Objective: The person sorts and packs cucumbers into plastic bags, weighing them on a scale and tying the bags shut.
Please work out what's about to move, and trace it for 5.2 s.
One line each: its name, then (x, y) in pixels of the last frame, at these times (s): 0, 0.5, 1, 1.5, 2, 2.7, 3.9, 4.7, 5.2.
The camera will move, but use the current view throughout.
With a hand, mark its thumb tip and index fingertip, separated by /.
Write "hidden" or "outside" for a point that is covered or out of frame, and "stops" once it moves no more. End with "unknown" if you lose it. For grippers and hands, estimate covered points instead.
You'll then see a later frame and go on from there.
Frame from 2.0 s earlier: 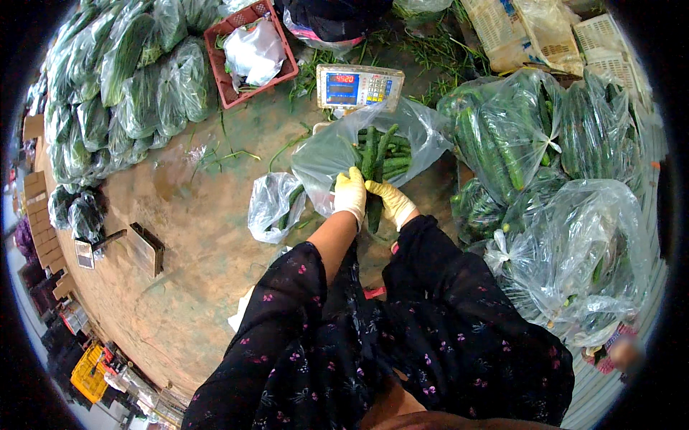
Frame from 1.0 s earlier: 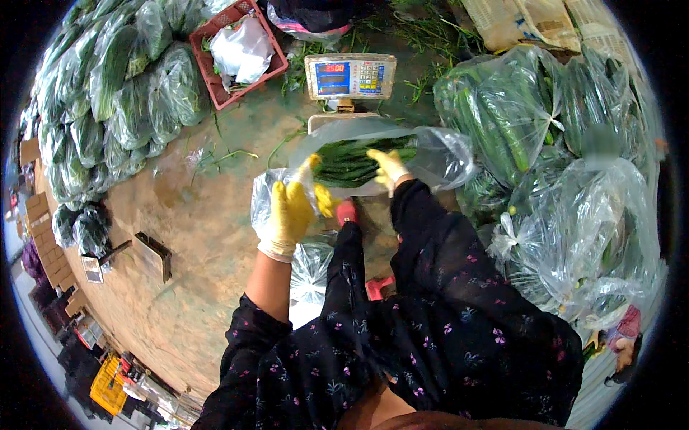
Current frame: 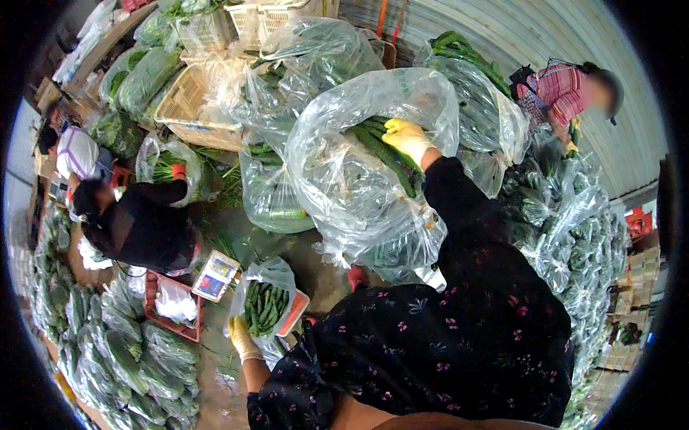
small clear bag of cucumbers: (265, 304) (250, 315) (250, 315) (250, 315) (250, 315) (250, 315) (250, 315) (236, 313) (251, 299)
pair of long green cucumbers: (390, 153) (400, 160) (391, 180) (324, 189) (289, 227) (309, 145) (249, 276) (257, 302) hidden
long green cucumber: hidden hidden hidden (408, 138) (411, 142) (416, 151) (257, 263) (264, 303) hidden
left hand: (239, 316)/(238, 312) (288, 254)/(288, 244) (377, 167)/(378, 162) (326, 177)/(329, 174) (302, 218)/(308, 211) (321, 131)/(327, 135) (268, 302)/(243, 294) (231, 342)/(232, 334) (231, 340)/(238, 337)
right hand: (385, 139)/(389, 127) (377, 133)/(383, 115) (368, 143)/(358, 127) (381, 111)/(376, 106) (374, 141)/(375, 126) (427, 161)/(407, 155) (247, 274)/(235, 262) (270, 287)/(256, 277) (266, 263)/(263, 251)

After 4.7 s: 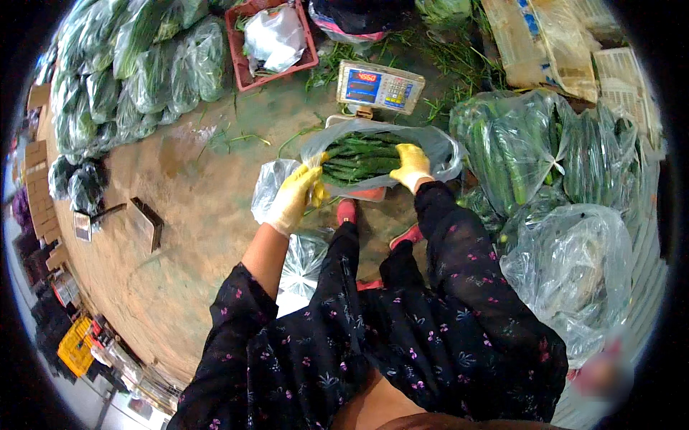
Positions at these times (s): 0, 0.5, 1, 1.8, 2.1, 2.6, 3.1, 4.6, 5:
small clear bag of cucumbers: (371, 157) (386, 158) (379, 171) (467, 225) (467, 225) (467, 225) (467, 225) hidden hidden
large crumpled clear plastic bag: (567, 274) (567, 274) (567, 274) (574, 267) (602, 244) (582, 247) (596, 271) (654, 188) hidden
left hand: (318, 170)/(327, 160) (323, 170)/(331, 173) (330, 179)/(310, 168) (562, 250)/(550, 223) (575, 262)/(567, 259) (575, 251)/(579, 236) (606, 264)/(610, 251) (615, 217)/(609, 206) (570, 314)/(565, 308)
right hand: (399, 167)/(402, 142) (439, 160)/(448, 146) (557, 247)/(574, 221) (564, 298)/(574, 291) (551, 280)/(561, 267) (552, 329)/(569, 314) (586, 270)/(599, 258) (489, 361)/(492, 356) (311, 310)/(306, 305)

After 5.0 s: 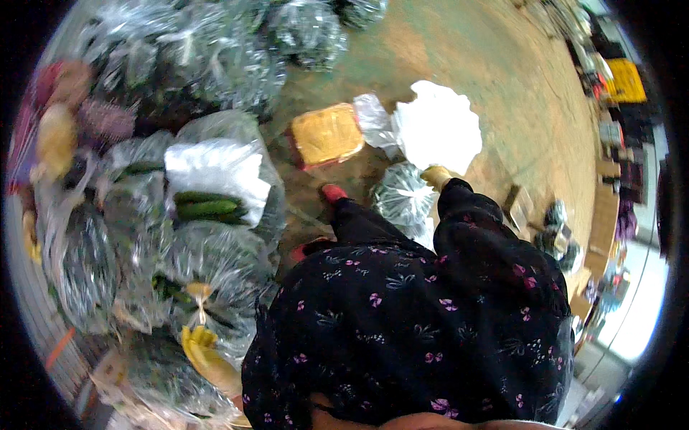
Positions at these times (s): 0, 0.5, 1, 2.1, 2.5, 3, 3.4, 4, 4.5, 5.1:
bundle of flat translucent plastic bags: (437, 127) (437, 127) (448, 99) (458, 66) (311, 42) (217, 27) (222, 27) (329, 45) (277, 70) hidden
left hand: (196, 340)/(190, 326) (307, 195)/(304, 182) (322, 222)/(319, 223) (416, 77)/(413, 81) outside outside unknown
right hand: (420, 176)/(421, 178) (443, 209)/(442, 209) (410, 139)/(430, 141) (439, 136)/(436, 133) (431, 103)/(429, 100) (379, 80)/(375, 74) (286, 71)/(282, 48) (359, 106)/(354, 95) (356, 110)/(349, 99) (389, 140)/(389, 141)

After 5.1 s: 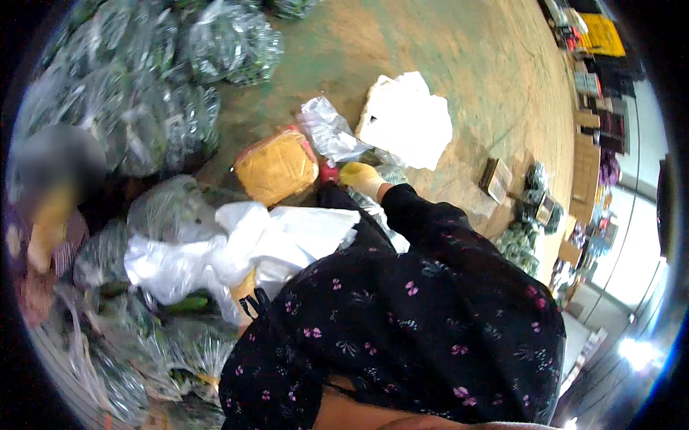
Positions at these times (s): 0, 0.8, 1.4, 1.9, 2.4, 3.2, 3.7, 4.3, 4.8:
bundle of flat translucent plastic bags: hidden hidden hidden hidden hidden (84, 103) (60, 93) hidden hidden
flat translucent plastic bag: (407, 120) (406, 115) (404, 74) outside (85, 259) hidden hidden hidden hidden
right hand: (341, 179)/(341, 177) (380, 122)/(383, 117) (425, 96)/(423, 91) (134, 82)/(126, 80) (109, 316)/(107, 322) unknown

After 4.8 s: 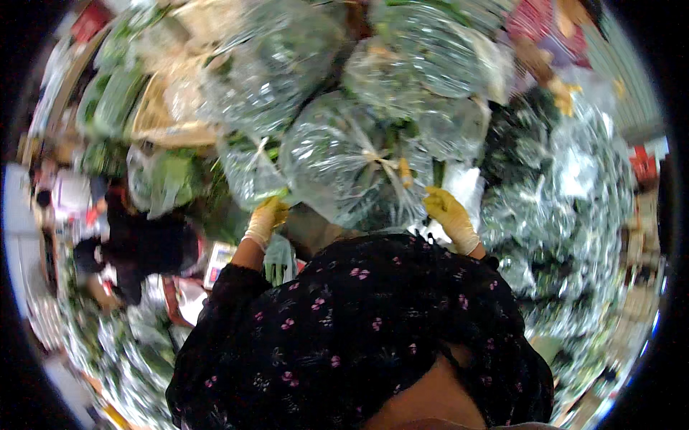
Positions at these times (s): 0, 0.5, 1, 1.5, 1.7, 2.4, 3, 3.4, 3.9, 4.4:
knife with yellow handle: (404, 167) hidden hidden hidden hidden (408, 162) (421, 183) (416, 197) (446, 236) (424, 224)
large knotted clear bag of cucumbers: (353, 161) (353, 161) (353, 161) (353, 161) (353, 161) (353, 161) (353, 161) (353, 161) (366, 169) (367, 171)
left hand: (279, 197)/(284, 199) (315, 338)/(318, 340) (313, 309)/(308, 306) (299, 252)/(297, 244) (292, 209)/(293, 205) (213, 106)/(212, 103) (323, 154)/(323, 140) (372, 168)/(381, 146) (378, 160)/(369, 152) (375, 172)/(366, 165)
right hand: (429, 209)/(430, 191) (400, 175)/(404, 157) (413, 196)/(409, 168) (429, 214)/(425, 202) (431, 210)/(429, 202) (408, 188)/(409, 187) (416, 208)/(411, 211) (413, 227)/(411, 226) (438, 257)/(437, 254) (423, 247)/(424, 238)

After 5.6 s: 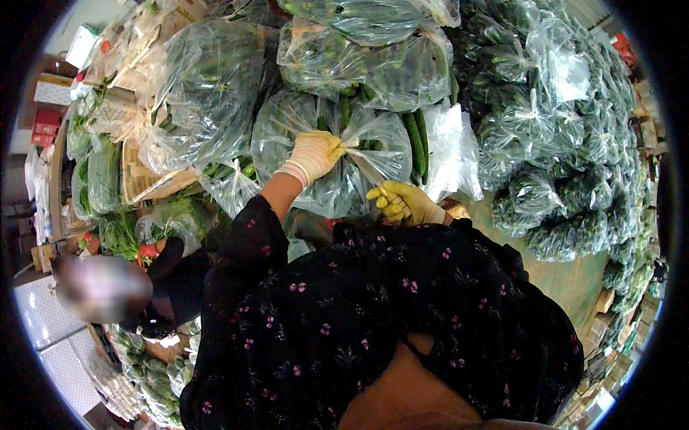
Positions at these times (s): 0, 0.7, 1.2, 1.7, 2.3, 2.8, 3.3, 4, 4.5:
knife with yellow handle: (370, 174) (369, 168) (375, 105) (339, 156) (300, 215) (323, 226) (374, 155) (362, 155) (346, 147)
left hand: (343, 150)/(333, 148) (344, 152)/(334, 147) (283, 131)/(290, 130) (286, 141)/(294, 145) (279, 264)/(286, 259) (303, 324)/(301, 321) (307, 255)/(301, 236) (336, 177)/(330, 175) (348, 192)/(343, 191)
right hand: (385, 182)/(371, 197) (374, 180)/(373, 187) (385, 106)/(383, 108) (306, 151)/(308, 143) (326, 221)/(316, 208) (350, 219)/(346, 217) (393, 170)/(393, 157) (379, 166)/(385, 163) (351, 160)/(352, 161)

